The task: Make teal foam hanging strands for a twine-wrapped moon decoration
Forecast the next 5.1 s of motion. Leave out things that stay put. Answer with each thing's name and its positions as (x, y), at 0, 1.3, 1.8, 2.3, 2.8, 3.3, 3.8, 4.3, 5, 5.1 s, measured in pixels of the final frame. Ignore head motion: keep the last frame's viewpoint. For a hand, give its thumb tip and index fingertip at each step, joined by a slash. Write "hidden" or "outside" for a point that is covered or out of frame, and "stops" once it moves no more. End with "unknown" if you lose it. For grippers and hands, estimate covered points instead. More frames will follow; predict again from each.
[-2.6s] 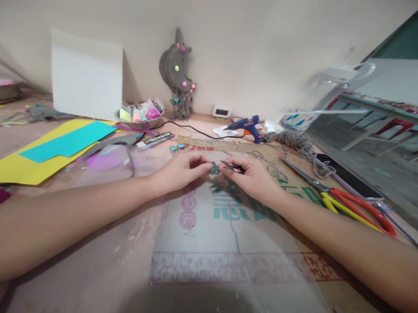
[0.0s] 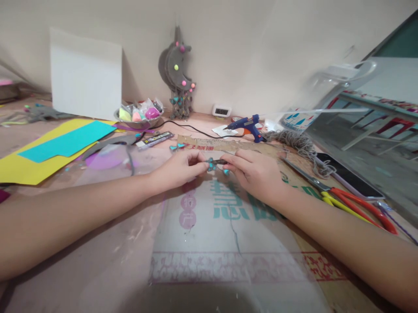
small grey star-shaped ornament: (212, 163) (213, 164) (214, 165) (209, 163) (206, 157) stops
small metal thread snips: (223, 161) (223, 159) (230, 141) (228, 145) stops
blue hot glue gun: (246, 125) (246, 125) (246, 125) (246, 125) (246, 125) (248, 123) (253, 114) (267, 148) (259, 158) (260, 157)
left hand: (209, 167)/(203, 171) (208, 167)/(203, 172) (211, 167)/(207, 169) (208, 163)/(210, 159) (209, 151)/(204, 157) (213, 153)/(206, 158) (214, 153)/(206, 159) (210, 155)/(205, 161) (209, 157)/(205, 160) (209, 156)/(207, 157)
right hand: (227, 165)/(222, 159) (229, 164)/(222, 156) (237, 150)/(230, 137) (220, 167)/(221, 159) (248, 138)/(248, 146) (246, 133)/(249, 125) (245, 122)/(244, 125) (253, 154)/(245, 157) (245, 166)/(238, 171) (246, 164)/(238, 172)

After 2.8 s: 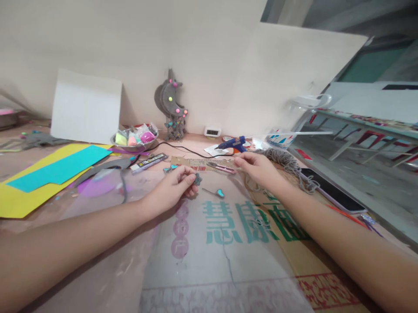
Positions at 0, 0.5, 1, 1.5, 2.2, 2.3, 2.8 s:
blue hot glue gun: (234, 143) (235, 144) (239, 136) (250, 171) (244, 179) stops
right hand: (234, 159)/(236, 166) (235, 152)/(237, 145) (233, 143)/(232, 145) (239, 175)/(233, 178) (233, 187)/(227, 191) (233, 185)/(228, 192) (235, 182)/(230, 192)

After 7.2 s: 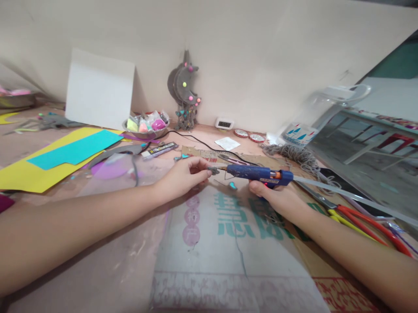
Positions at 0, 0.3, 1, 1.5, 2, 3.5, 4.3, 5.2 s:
blue hot glue gun: (261, 176) (261, 158) (261, 132) (248, 137) stops
teal foam charm on short twine: (233, 185) (233, 185) (233, 185) (233, 185) (233, 185) (253, 161) (242, 184) (241, 183)

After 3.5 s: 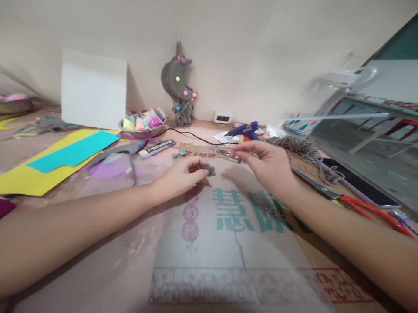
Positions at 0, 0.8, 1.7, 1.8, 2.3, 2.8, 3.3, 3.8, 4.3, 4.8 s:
teal foam charm on short twine: (251, 154) (240, 179) (239, 177) (239, 176) (236, 172) (231, 173) (227, 173) (223, 173) stops
right hand: (237, 152)/(233, 149) (226, 172)/(217, 173) (224, 172)/(214, 169) (225, 171)/(215, 167) (223, 171)/(218, 165) (223, 171)/(218, 169) (226, 172)/(218, 173) (224, 172)/(220, 167) (225, 171)/(219, 167) (225, 172)/(218, 170)

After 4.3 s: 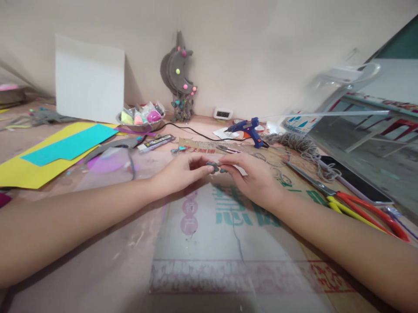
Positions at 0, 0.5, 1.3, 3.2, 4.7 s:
small metal thread snips: (228, 150) (228, 150) (228, 150) (228, 150) (272, 130)
right hand: (225, 166)/(219, 162) (225, 167)/(217, 165) (223, 168)/(219, 168) (250, 146)/(240, 138) (253, 128)/(255, 136)

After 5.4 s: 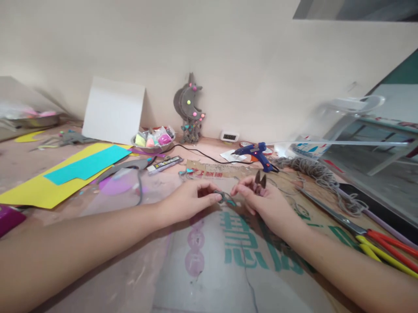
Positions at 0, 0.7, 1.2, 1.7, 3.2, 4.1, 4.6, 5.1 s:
small metal thread snips: (260, 182) (328, 146) (381, 128) outside (252, 195) (253, 193) (251, 193) (247, 196)
teal foam charm on short twine: (231, 202) (229, 200) (230, 199) (230, 200) hidden (235, 205) (237, 208) hidden
right hand: (236, 184)/(235, 192) (286, 148)/(282, 147) unknown

